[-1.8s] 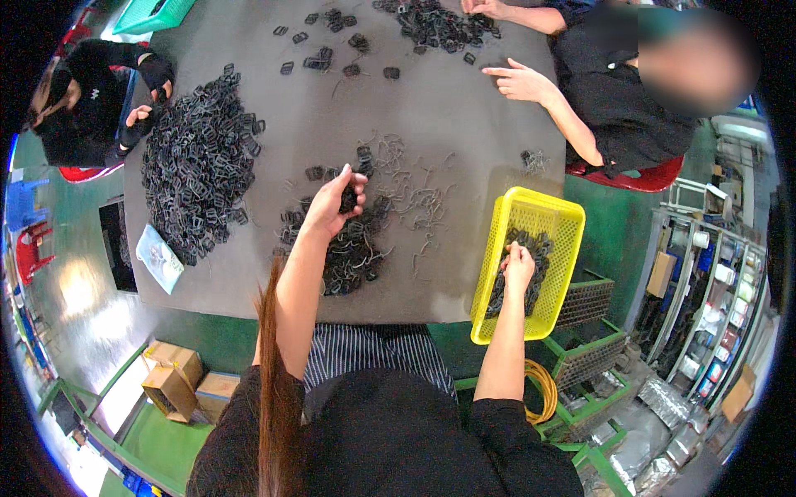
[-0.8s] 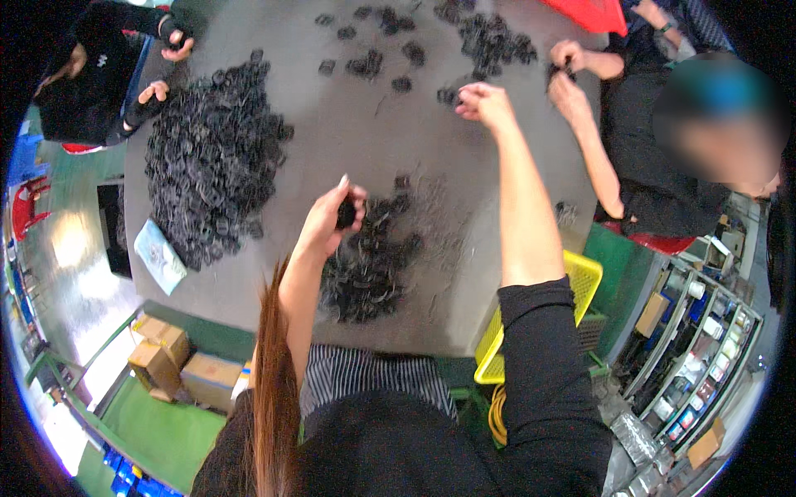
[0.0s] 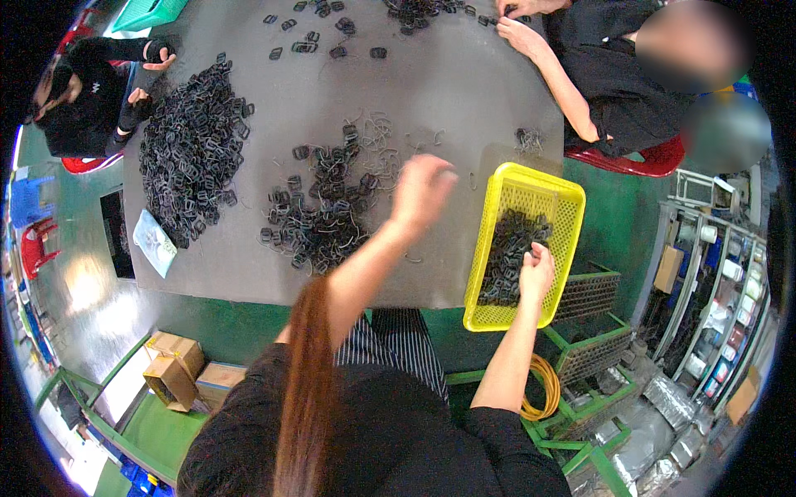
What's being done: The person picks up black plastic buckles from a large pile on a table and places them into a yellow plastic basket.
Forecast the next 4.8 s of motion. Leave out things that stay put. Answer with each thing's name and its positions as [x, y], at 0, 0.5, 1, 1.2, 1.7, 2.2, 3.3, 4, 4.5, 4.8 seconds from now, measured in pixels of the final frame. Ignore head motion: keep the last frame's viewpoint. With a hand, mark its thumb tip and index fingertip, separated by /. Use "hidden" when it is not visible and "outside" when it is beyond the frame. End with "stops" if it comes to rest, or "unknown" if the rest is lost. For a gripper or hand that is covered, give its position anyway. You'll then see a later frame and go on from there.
handful of black plastic buckles: hidden hidden [384, 148] [404, 167] [386, 172] hidden [408, 166] [420, 179] [427, 187] [432, 192]
handful of black plastic buckles: hidden hidden [318, 157] [323, 155] [334, 150] [307, 155] hidden [350, 134] [327, 163] [352, 170]
left hand: [454, 180]/[448, 167] [329, 123]/[331, 120] [321, 158]/[306, 155] [316, 162]/[306, 165] [346, 151]/[331, 140] [303, 147]/[306, 150] [360, 158]/[349, 151] [359, 128]/[346, 125] [345, 146]/[344, 150] [360, 173]/[350, 169]
right hand: [528, 256]/[535, 248] [366, 152]/[370, 142] [384, 151]/[391, 148] [404, 166]/[411, 164] [374, 162]/[377, 157] [354, 152]/[363, 144] [408, 158]/[409, 156] [425, 175]/[427, 170] [379, 154]/[394, 152] [435, 165]/[424, 170]

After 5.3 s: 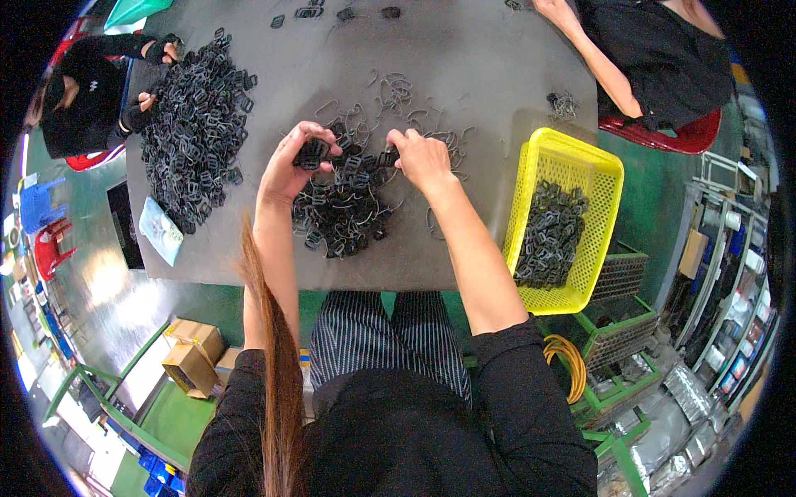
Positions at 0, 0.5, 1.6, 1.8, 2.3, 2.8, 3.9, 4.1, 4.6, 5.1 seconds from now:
handful of black plastic buckles: [389, 157] [433, 153] [450, 179] [463, 190] [570, 245] hidden hidden hidden hidden hidden
handful of black plastic buckles: [311, 153] hidden [346, 143] [325, 130] [579, 231] hidden hidden hidden hidden hidden
handful of black plastic buckles: hidden hidden hidden hidden hidden [378, 160] [421, 173] [430, 176] [413, 181] hidden
handful of black plastic buckles: hidden hidden hidden hidden hidden [323, 124] [353, 151] [352, 153] [299, 168] [292, 169]
left hand: [310, 130]/[319, 132] [348, 159]/[335, 160] [353, 146]/[345, 133] [324, 130]/[325, 124] [575, 238]/[573, 214] [328, 124]/[314, 119] [360, 153]/[348, 145] [359, 152]/[349, 149] [310, 142]/[312, 147] [307, 157]/[301, 166]
right hand: [396, 155]/[397, 141] [420, 155]/[425, 152] [438, 166]/[430, 152] [460, 179]/[449, 162] [561, 244]/[568, 230] [388, 162]/[390, 147] [378, 174]/[390, 164] [414, 167]/[418, 167] [400, 177]/[404, 173] [367, 168]/[377, 158]

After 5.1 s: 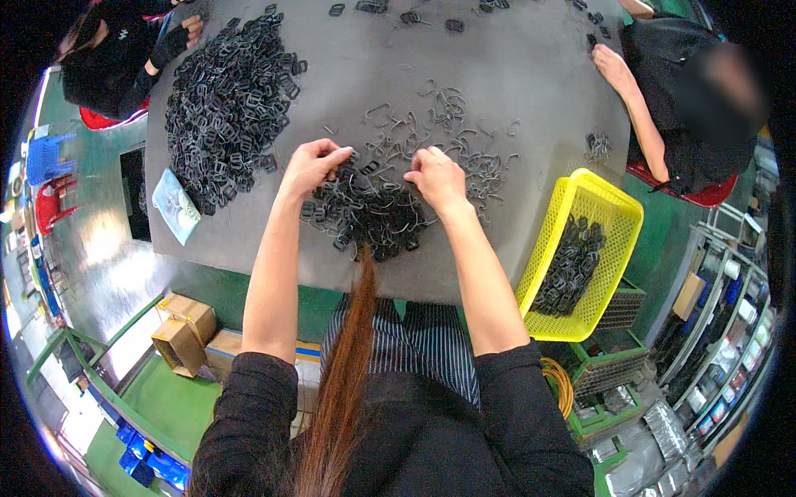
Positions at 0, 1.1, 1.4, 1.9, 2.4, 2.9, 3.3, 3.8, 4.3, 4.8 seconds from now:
handful of black plastic buckles: hidden hidden [426, 161] [455, 206] [449, 164] [442, 121] [417, 95] [577, 273] hidden hidden
handful of black plastic buckles: [333, 164] [341, 142] [343, 136] [351, 148] [360, 160] [344, 129] [387, 127] [522, 200] hidden hidden
small pile of black buckles and wire hooks: [371, 209] [395, 178] [391, 198] stops
left hand: [352, 155]/[343, 163] [351, 124]/[349, 139] [351, 109]/[353, 120] [385, 117]/[372, 114] [373, 146]/[375, 144] [344, 98]/[348, 111] [387, 131]/[373, 121] [526, 205]/[512, 195] [443, 166]/[432, 144] [405, 152]/[401, 134]
right hand: [409, 176]/[420, 167] [426, 143]/[444, 138] [413, 174]/[424, 176] [443, 189]/[452, 200] [452, 175]/[468, 172] [426, 103]/[429, 108] [413, 98]/[423, 96] [575, 255]/[571, 254] [507, 219]/[516, 204] [469, 195]/[474, 184]

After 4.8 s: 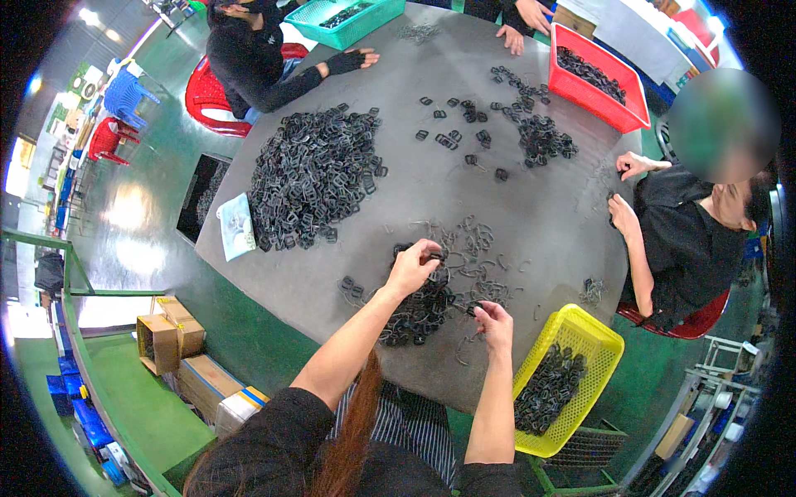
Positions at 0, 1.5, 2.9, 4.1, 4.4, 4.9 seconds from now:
handful of black plastic buckles: [475, 308] [473, 282] hidden [486, 316] [489, 323] [495, 333]
handful of black plastic buckles: [432, 257] [401, 251] hidden [418, 254] [425, 258] [398, 267]
left hand: [436, 263]/[437, 248] [410, 249]/[406, 260] [403, 255]/[393, 259] [435, 257]/[423, 253] [436, 260]/[427, 258] [415, 256]/[409, 264]
right hand: [475, 310]/[481, 303] [456, 278]/[466, 277] [469, 295]/[472, 298] [484, 295]/[478, 291] [449, 301]/[456, 295] [468, 310]/[469, 313]

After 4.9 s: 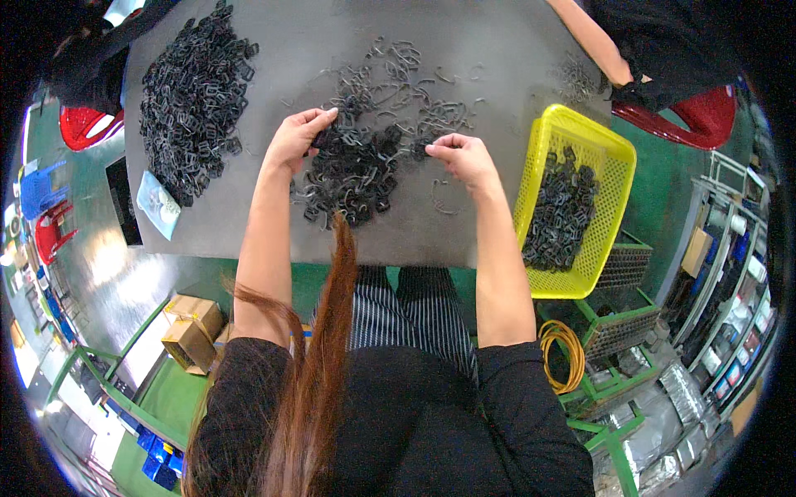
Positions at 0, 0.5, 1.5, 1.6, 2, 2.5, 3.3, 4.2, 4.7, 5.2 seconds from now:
handful of black plastic buckles: [469, 167] [481, 178] [434, 146] [450, 156] [396, 144] [430, 137] [388, 143] [390, 140] [391, 138] hidden
handful of black plastic buckles: [318, 137] [403, 141] [368, 118] [365, 116] hidden hidden [271, 143] [285, 151] [265, 147] [267, 132]
left hand: [332, 114]/[331, 125] [432, 117]/[427, 127] [388, 134]/[376, 124] [381, 125]/[374, 118] [350, 131]/[345, 131] [335, 145]/[327, 146] [275, 123]/[283, 127] [311, 145]/[307, 152] [264, 126]/[270, 131] [271, 116]/[274, 121]
right hand: [426, 149]/[429, 151] [488, 184]/[489, 184] [426, 148]/[431, 142] [438, 150]/[437, 144] [392, 149]/[404, 141] [411, 138]/[413, 136] [375, 151]/[385, 141] [353, 130]/[356, 119] [374, 138]/[377, 136] [344, 127]/[355, 116]

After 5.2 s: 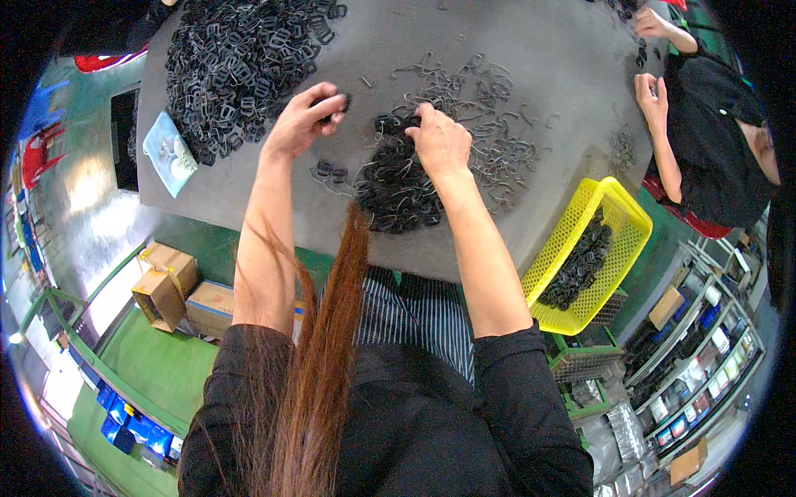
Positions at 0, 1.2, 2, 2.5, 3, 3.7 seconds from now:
handful of black plastic buckles: hidden [468, 203] [480, 215] hidden hidden hidden
handful of black plastic buckles: [331, 112] hidden [358, 162] [409, 186] [393, 147] [385, 122]
left hand: [341, 97]/[340, 102] [364, 159]/[353, 159] [372, 159]/[376, 165] [429, 173]/[435, 179] [410, 124]/[401, 137] [395, 124]/[390, 113]
right hand: [408, 129]/[423, 121] [479, 181]/[465, 194] [470, 197]/[467, 190] [572, 252]/[573, 245] [496, 192]/[506, 174] [449, 115]/[440, 95]

